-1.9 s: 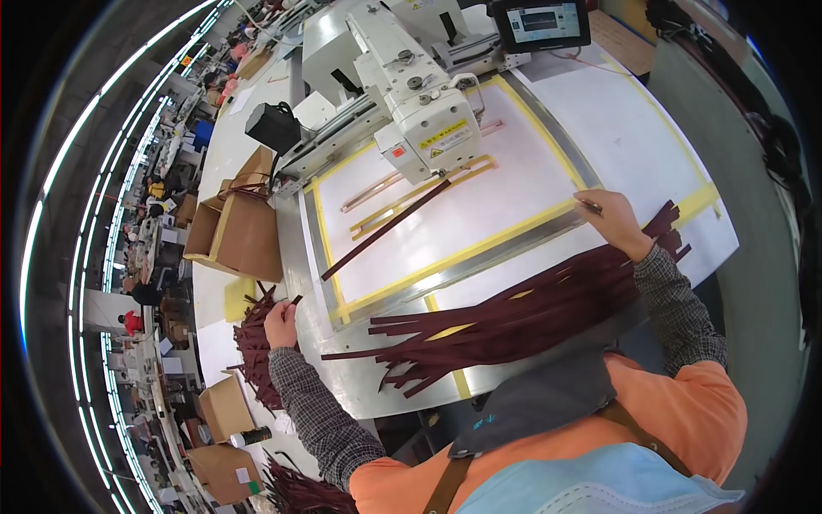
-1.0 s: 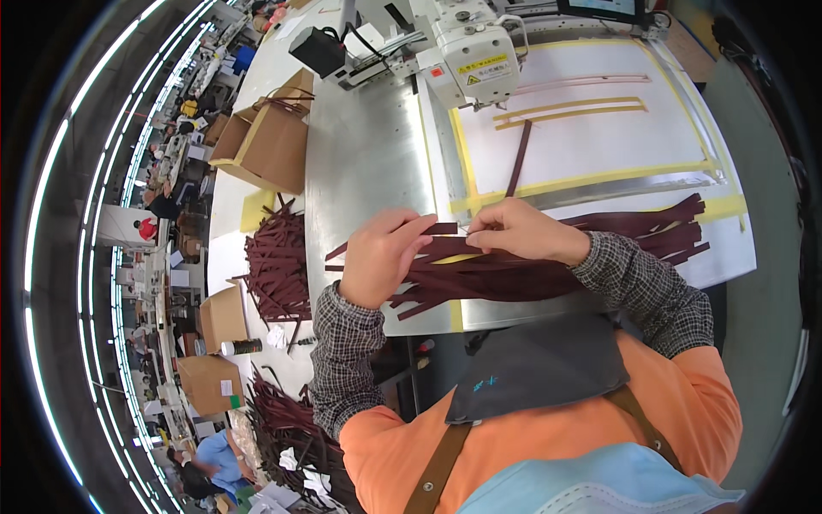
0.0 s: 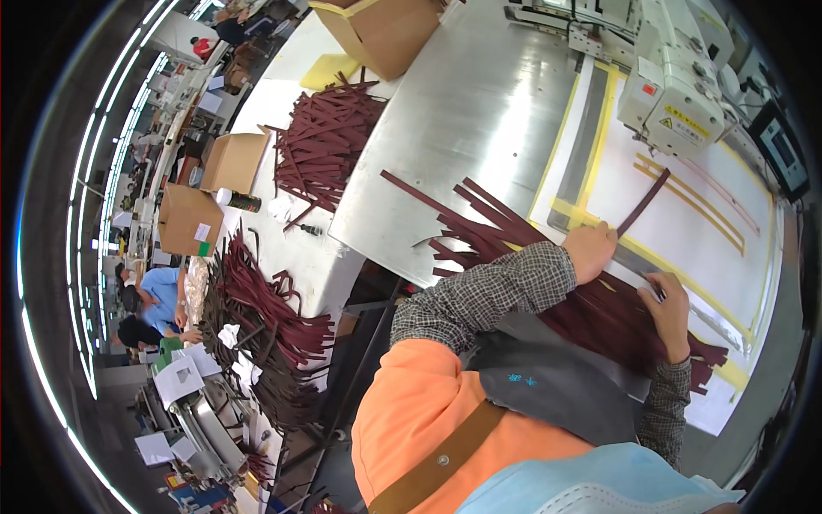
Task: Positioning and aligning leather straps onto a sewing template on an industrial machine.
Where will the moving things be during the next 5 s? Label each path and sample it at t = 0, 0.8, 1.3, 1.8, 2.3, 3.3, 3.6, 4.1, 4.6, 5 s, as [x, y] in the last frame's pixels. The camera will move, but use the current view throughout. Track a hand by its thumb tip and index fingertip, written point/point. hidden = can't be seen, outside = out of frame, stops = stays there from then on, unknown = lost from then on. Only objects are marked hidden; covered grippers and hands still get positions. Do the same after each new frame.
folded maroon leather strap: [643, 203] [546, 145] stops
maroon leather strap: hidden hidden hidden [641, 240] [682, 240] [685, 256] stops
small dark thread snips: [655, 288] [621, 302] [656, 306] [747, 304] [720, 270] [637, 236] [639, 240] [641, 245] [638, 250] [642, 243]
left hand: [605, 255]/[605, 238] [571, 273]/[573, 257] [579, 261]/[577, 252] [513, 182]/[507, 186] [607, 192]/[619, 185] [619, 220]/[622, 210] [616, 228]/[619, 223] [616, 233]/[621, 228] [612, 235]/[617, 232] [616, 227]/[619, 223]
right hand: [645, 289]/[652, 278] [607, 305]/[612, 292] [642, 310]/[645, 302] [734, 304]/[733, 308] [716, 261]/[720, 252] [629, 233]/[631, 227] [629, 238]/[631, 231] [630, 242]/[633, 236] [627, 245]/[632, 240] [630, 237]/[634, 232]

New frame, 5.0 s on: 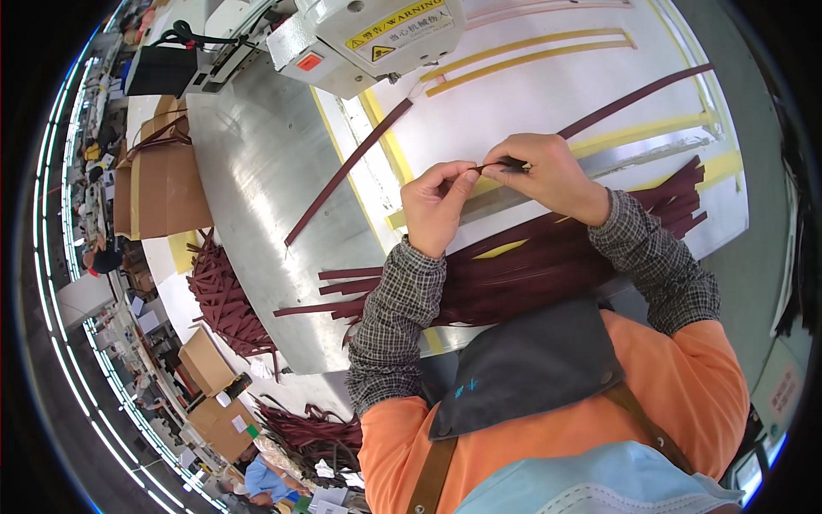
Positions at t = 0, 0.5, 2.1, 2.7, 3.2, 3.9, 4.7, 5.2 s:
maroon leather strap: [566, 132] [590, 63] [578, 59] [579, 47] [651, 46] [541, 188] [541, 172] [536, 172]
small dark thread snips: [511, 164] [472, 54] [474, 62] [586, 48] hidden [506, 49] [487, 56] [494, 59]
left hand: [472, 174]/[472, 164] [441, 92]/[439, 78] [447, 99]/[449, 79] [442, 102]/[449, 81] stops
right hand: [493, 171]/[493, 161] [462, 63]/[477, 67] [460, 71]/[471, 62] [586, 54]/[582, 39] unknown

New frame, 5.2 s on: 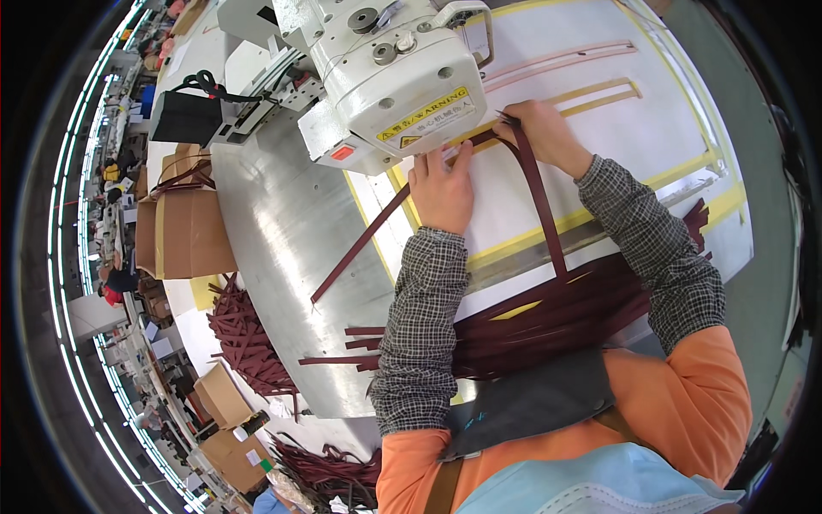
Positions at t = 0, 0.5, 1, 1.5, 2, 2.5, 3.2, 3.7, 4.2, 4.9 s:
maroon leather strap: [550, 231] [526, 257] [550, 230] [539, 236] [543, 114] [543, 111] [526, 117] [523, 118] [525, 118] [529, 113]
small dark thread snips: [509, 120] [510, 114] [522, 107] [526, 103] [616, 83] [633, 107] [599, 117] [541, 139] [542, 134] [499, 156]
right hand: [497, 127]/[511, 124] [506, 124]/[522, 120] [511, 119]/[522, 114] [519, 115]/[531, 105] [599, 89]/[613, 90] [626, 97]/[630, 78] [599, 110]/[593, 89] [537, 135]/[541, 113] [542, 128]/[539, 112] [509, 146]/[510, 129]

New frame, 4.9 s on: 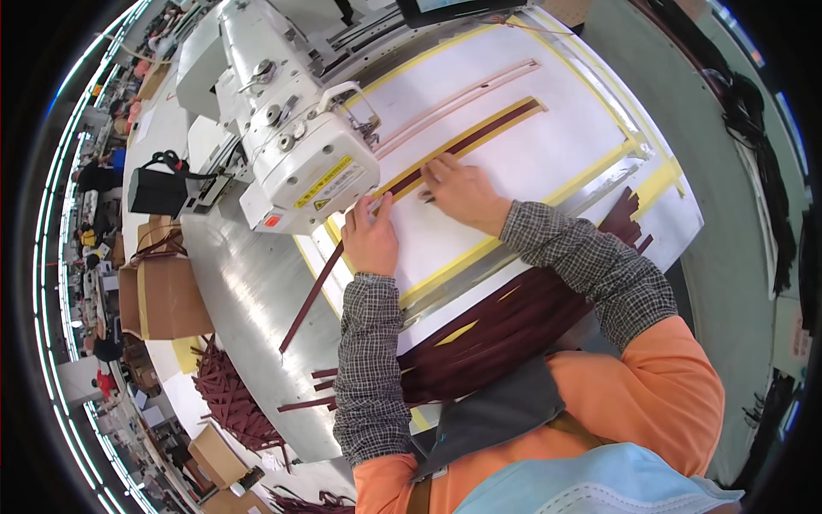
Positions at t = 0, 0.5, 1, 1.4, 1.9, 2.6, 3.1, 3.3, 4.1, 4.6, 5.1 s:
maroon leather strap: [450, 152] [451, 153] [448, 148] [444, 150] [427, 160] [407, 173] [392, 183] [384, 189] [355, 211] [340, 224] [325, 233]
small dark thread snips: [428, 197] [414, 210] [410, 203] [411, 205] [455, 176] [422, 197] [433, 190] [448, 180] [417, 203] [427, 200] [406, 214]
left hand: [381, 217]/[385, 193] [387, 219]/[385, 196] [399, 212]/[391, 189] [393, 211]/[386, 190] [372, 224]/[366, 203] [392, 207]/[382, 188] [376, 219]/[368, 201] [367, 226]/[359, 208] [393, 206]/[382, 189] [374, 220]/[367, 201] [380, 215]/[374, 197]
right hand: [435, 186]/[434, 169] [409, 211]/[407, 182] [408, 204]/[402, 178] [407, 207]/[399, 183] [444, 174]/[444, 151] [416, 197]/[415, 169] [424, 190]/[423, 163] [438, 180]/[438, 153] [411, 202]/[406, 174] [422, 198]/[414, 174] [404, 211]/[397, 191]

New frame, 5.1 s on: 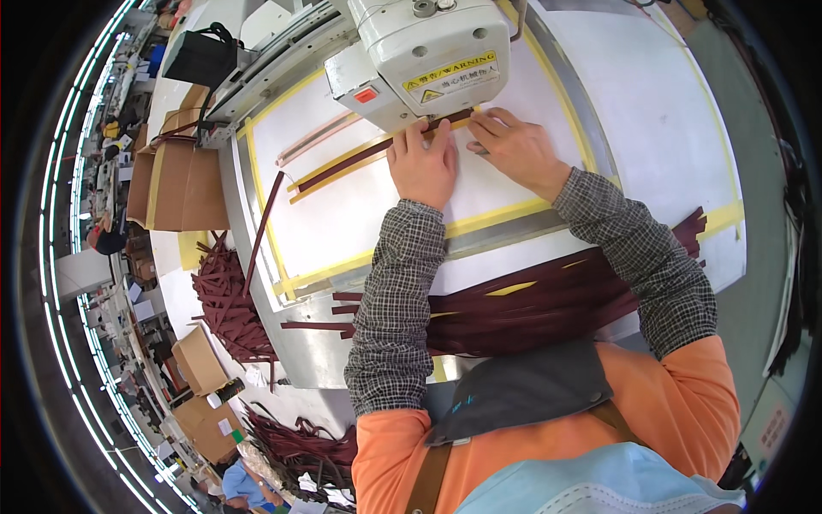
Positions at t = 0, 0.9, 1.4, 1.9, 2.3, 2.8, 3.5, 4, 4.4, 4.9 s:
maroon leather strap: [383, 145] [404, 135] [409, 134] [412, 133] [429, 127] [531, 90] [552, 89] [553, 87] [536, 89] [506, 99]
small dark thread snips: [478, 149] [498, 128] [506, 112] [509, 93] [530, 83] [534, 99] [492, 126] [494, 128] [498, 127] [513, 126]
left hand: [449, 142]/[448, 121] [382, 166]/[379, 150] [448, 145]/[447, 126] [479, 116]/[471, 115] [458, 132]/[453, 132] [468, 143]/[469, 137] [474, 143]/[475, 130] [471, 143]/[472, 133] [454, 138]/[453, 120] [430, 140]/[428, 123]
right hand: [476, 146]/[475, 123] [499, 129]/[501, 114] [506, 114]/[503, 95] [507, 101]/[509, 87] [534, 89]/[535, 76] [532, 101]/[529, 85] [493, 117]/[478, 107] [499, 122]/[487, 105] [496, 127]/[492, 102] [506, 126]/[509, 101]

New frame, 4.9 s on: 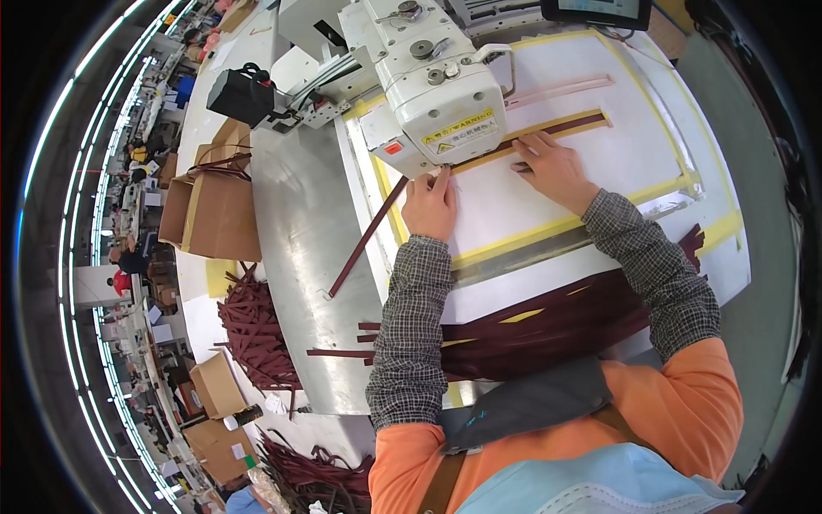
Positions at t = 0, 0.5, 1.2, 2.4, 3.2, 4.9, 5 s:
folded maroon leather strap: [366, 235] [366, 235] [366, 235] [366, 235] [366, 235] [380, 394] [395, 391]
maroon leather strap: [514, 144] [492, 149] [473, 158] [422, 183] [399, 189] [504, 273] [504, 273]
small dark thread snips: [521, 168] [525, 165] [500, 175] [513, 174] [536, 183] [481, 365] [472, 356]
left hand: [448, 184]/[446, 168] [452, 181]/[444, 166] [444, 183]/[441, 167] [466, 181]/[463, 161] [447, 189]/[448, 171] [389, 390]/[384, 379] [391, 388]/[386, 374]
right hand: [515, 169]/[516, 145] [520, 162]/[524, 139] [497, 172]/[501, 147] [506, 171]/[508, 149] [529, 182]/[526, 166] [454, 362]/[452, 368] [459, 361]/[459, 358]

